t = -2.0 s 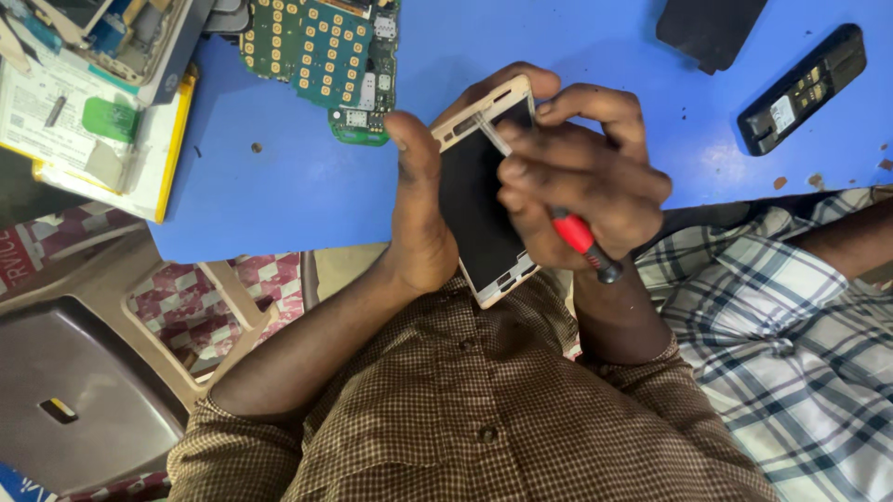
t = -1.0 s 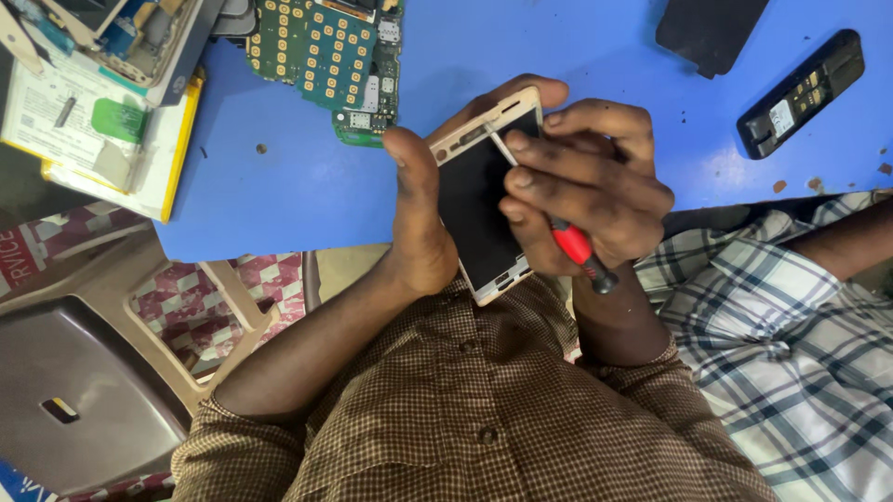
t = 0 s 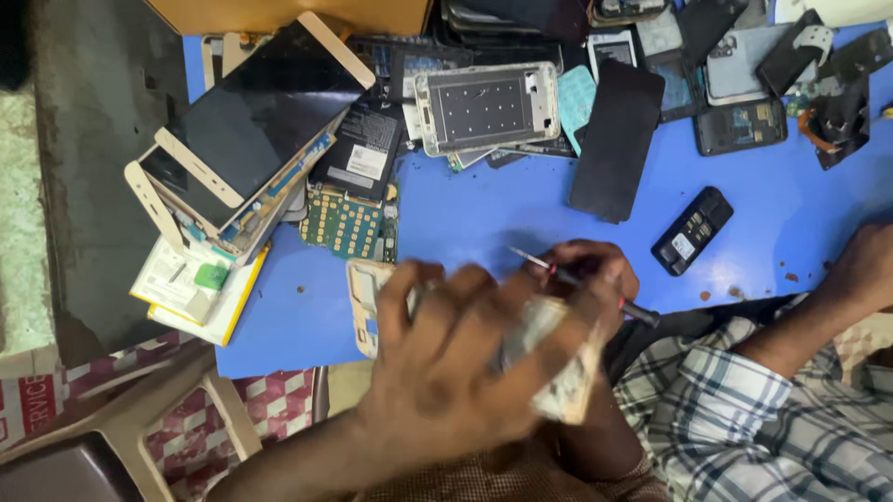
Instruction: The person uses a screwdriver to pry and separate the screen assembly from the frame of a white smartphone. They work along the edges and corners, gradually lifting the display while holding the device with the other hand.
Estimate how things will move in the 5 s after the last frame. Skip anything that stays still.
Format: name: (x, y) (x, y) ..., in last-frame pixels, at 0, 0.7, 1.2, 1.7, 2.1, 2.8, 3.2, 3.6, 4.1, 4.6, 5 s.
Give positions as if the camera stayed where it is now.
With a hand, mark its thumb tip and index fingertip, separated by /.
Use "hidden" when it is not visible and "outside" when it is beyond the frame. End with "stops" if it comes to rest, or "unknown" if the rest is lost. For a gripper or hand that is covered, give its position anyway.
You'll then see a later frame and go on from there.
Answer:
white smartphone with black screen: (477, 342) (437, 261) (446, 253) (489, 263) (479, 270) (474, 250) (471, 249) (473, 245) (477, 242) (430, 241) (423, 238)
red and black screwdriver: (586, 289) (570, 261) (581, 265) (604, 268) (611, 257) (555, 270) (553, 269) (554, 254) (558, 255) (601, 261) (575, 270)
left hand: (557, 352)/(580, 316) (500, 270)/(519, 201) (521, 271)/(533, 197) (545, 299)/(539, 192) (393, 186)/(538, 187) (427, 167)/(529, 184) (432, 169)/(529, 179) (432, 167)/(529, 180) (433, 169)/(529, 174) (539, 259)/(504, 164) (516, 254)/(490, 170)
right hand: (627, 262)/(578, 252) (540, 276)/(542, 245) (546, 266)/(539, 255) (627, 265)/(584, 257) (629, 275)/(605, 223) (535, 253)/(538, 227) (529, 248)/(532, 226) (535, 242)/(538, 219) (538, 236)/(543, 213) (592, 258)/(597, 231) (556, 260)/(546, 239)

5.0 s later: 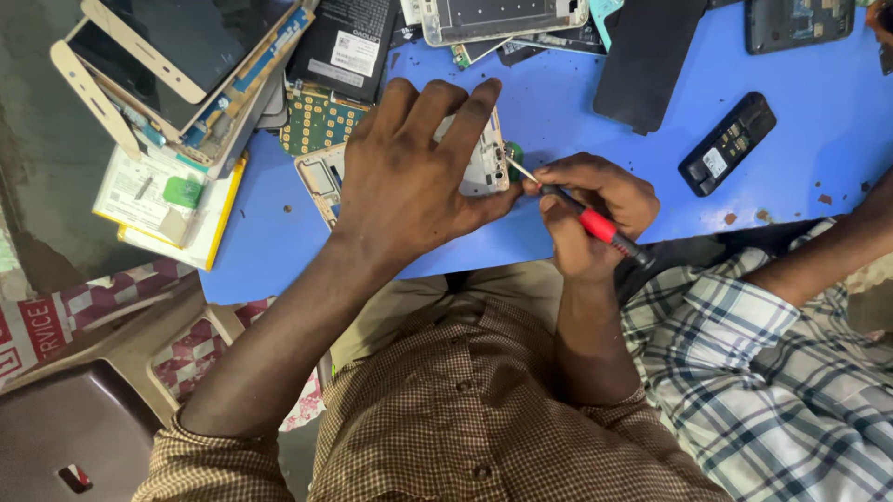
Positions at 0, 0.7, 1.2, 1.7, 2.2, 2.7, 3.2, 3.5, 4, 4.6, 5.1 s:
white smartphone with black screen: (405, 172) (398, 173) (398, 173) (394, 170) (397, 169) (449, 164) (508, 128) (515, 131) stops
red and black screwdriver: (579, 209) (568, 221) (565, 223) (548, 230) (562, 222) (616, 213) (652, 189) (633, 196) (593, 144) (574, 146) (577, 145)
left hand: (514, 191)/(487, 85) (502, 182)/(483, 89) (502, 184)/(482, 86) (495, 179)/(478, 91) (504, 181)/(477, 91) (551, 191)/(497, 79) outside/(606, 22) outside/(606, 23) (502, 0)/(585, 38) (495, 13)/(583, 33) (497, 13)/(587, 36)
right hand: (557, 198)/(548, 173) (543, 195)/(543, 180) (541, 192)/(539, 180) (516, 192)/(529, 185) (533, 190)/(536, 182) (608, 205)/(619, 175) (668, 179)/(657, 155) (630, 176)/(634, 144) (570, 105)/(587, 76) (549, 115)/(561, 86) (547, 112)/(564, 92)

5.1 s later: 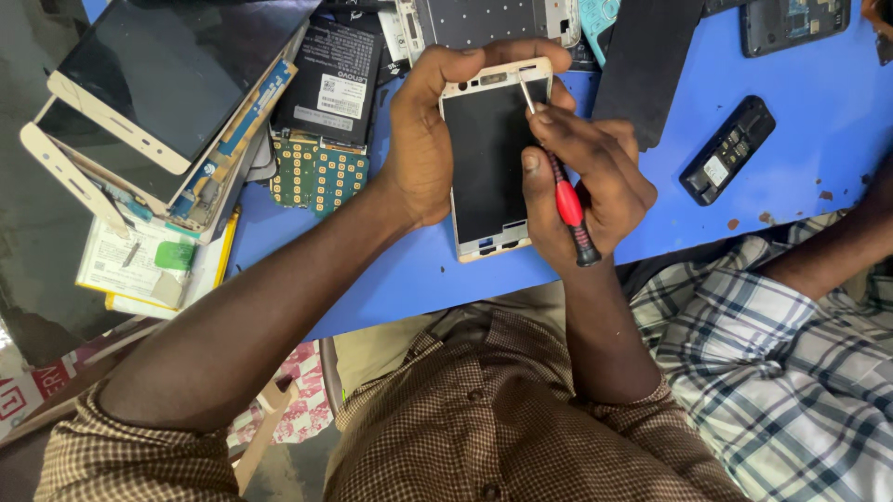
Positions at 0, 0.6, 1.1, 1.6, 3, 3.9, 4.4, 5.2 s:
white smartphone with black screen: (495, 160) (494, 152) (496, 153) (497, 152) (501, 154) (512, 176) (517, 184) (510, 184)
red and black screwdriver: (558, 174) (563, 168) (565, 168) (572, 169) (570, 171) (532, 204) (541, 205) (533, 234)
left hand: (465, 55)/(558, 67) (461, 54)/(551, 60) (461, 51)/(549, 58) (460, 56)/(552, 61) (469, 54)/(559, 61) (507, 67)/(591, 105) (509, 77)/(589, 110) (499, 75)/(573, 106)
right hand: (526, 143)/(540, 125) (539, 130)/(548, 115) (539, 134)/(547, 112) (544, 134)/(552, 112) (540, 135)/(550, 125) (480, 177)/(503, 156) (488, 176)/(508, 164) (479, 211)/(493, 201)

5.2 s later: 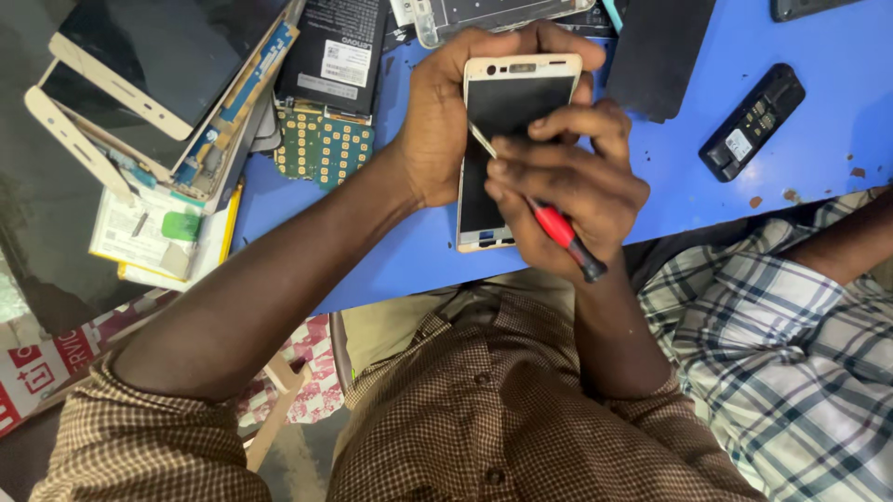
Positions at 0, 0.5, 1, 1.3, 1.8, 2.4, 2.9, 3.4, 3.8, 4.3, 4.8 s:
white smartphone with black screen: (513, 152) (504, 134) (502, 127) (503, 125) (503, 123) (507, 116) (501, 116) (487, 106) (490, 109) (497, 101) (500, 96)
red and black screwdriver: (537, 205) (525, 244) (521, 241) (531, 245) (533, 257) (539, 233) (532, 237) (568, 268) (579, 265) (572, 253) (575, 241)
left hand: (502, 33)/(583, 67) (486, 20)/(575, 48) (464, 7)/(569, 29) (460, 13)/(575, 32) (459, 4)/(566, 39) outside/(563, 54) outside/(561, 55) outside/(535, 43) outside/(535, 42) outside/(542, 43) (421, 9)/(533, 46)
right hand: (482, 181)/(495, 170) (477, 214)/(485, 215) (477, 214)/(486, 209) (481, 234)/(485, 219) (486, 246)/(489, 235) (490, 223)/(499, 211) (489, 222)/(495, 215) (535, 241)/(535, 236) (539, 222)/(551, 230) (541, 209)/(554, 218) (535, 205)/(545, 206)

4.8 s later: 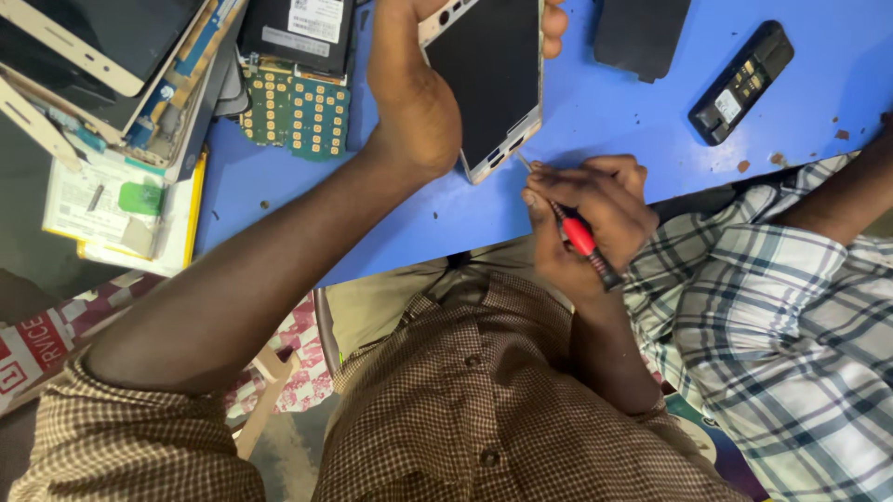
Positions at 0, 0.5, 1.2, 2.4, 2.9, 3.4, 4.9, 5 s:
white smartphone with black screen: (488, 70) (482, 72) (490, 86) (492, 86) hidden hidden (471, 85) (477, 90)
red and black screwdriver: (569, 223) (570, 223) (582, 225) (610, 196) (543, 233) (622, 178) (577, 214) (581, 219)
left hand: outside/(522, 13) outside/(521, 10) outside/(522, 43) outside/(492, 8) unknown
right hand: (527, 187)/(538, 187) (530, 192)/(542, 187) (539, 197)/(559, 189) (557, 167)/(588, 173) (525, 202)/(551, 198) (556, 149)/(587, 156) (521, 160)/(544, 167) (525, 172)/(549, 176)

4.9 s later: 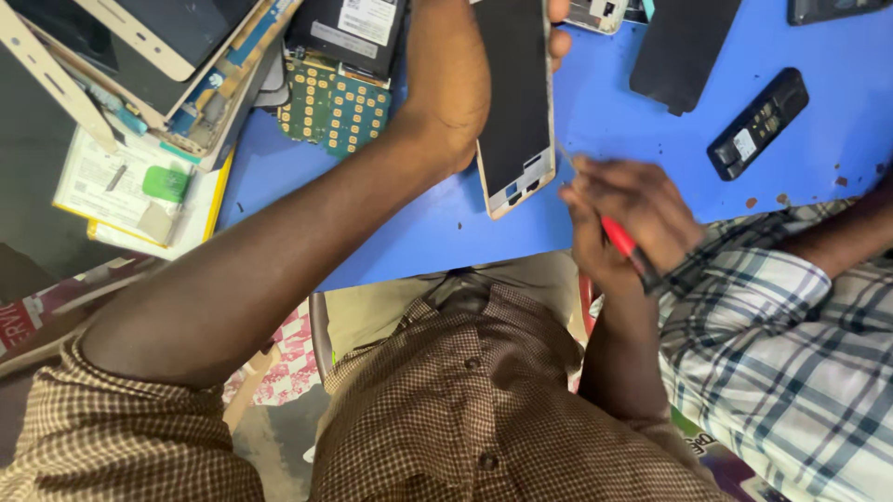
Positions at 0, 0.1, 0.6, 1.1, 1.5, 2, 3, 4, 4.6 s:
white smartphone with black screen: (512, 91) (518, 95) (512, 94) (510, 88) (515, 82) (517, 64) (563, 123) (575, 140) (561, 148)
red and black screwdriver: (610, 223) (612, 228) (604, 251) (603, 251) (612, 213) (683, 230) (722, 225) (649, 209) (611, 200)
left hand: outside/(543, 1) outside/(545, 2) outside/(539, 1) outside/(543, 7) outside outside (480, 20)/outside (559, 43)/outside (563, 47)/(588, 15)
right hand: (557, 167)/(581, 176) (559, 179)/(584, 185) (558, 203)/(580, 208) (562, 201)/(578, 207) (569, 176)/(593, 187) (666, 212)/(677, 201) (707, 186)/(691, 184) (615, 142)/(628, 137) (589, 122)/(604, 121)

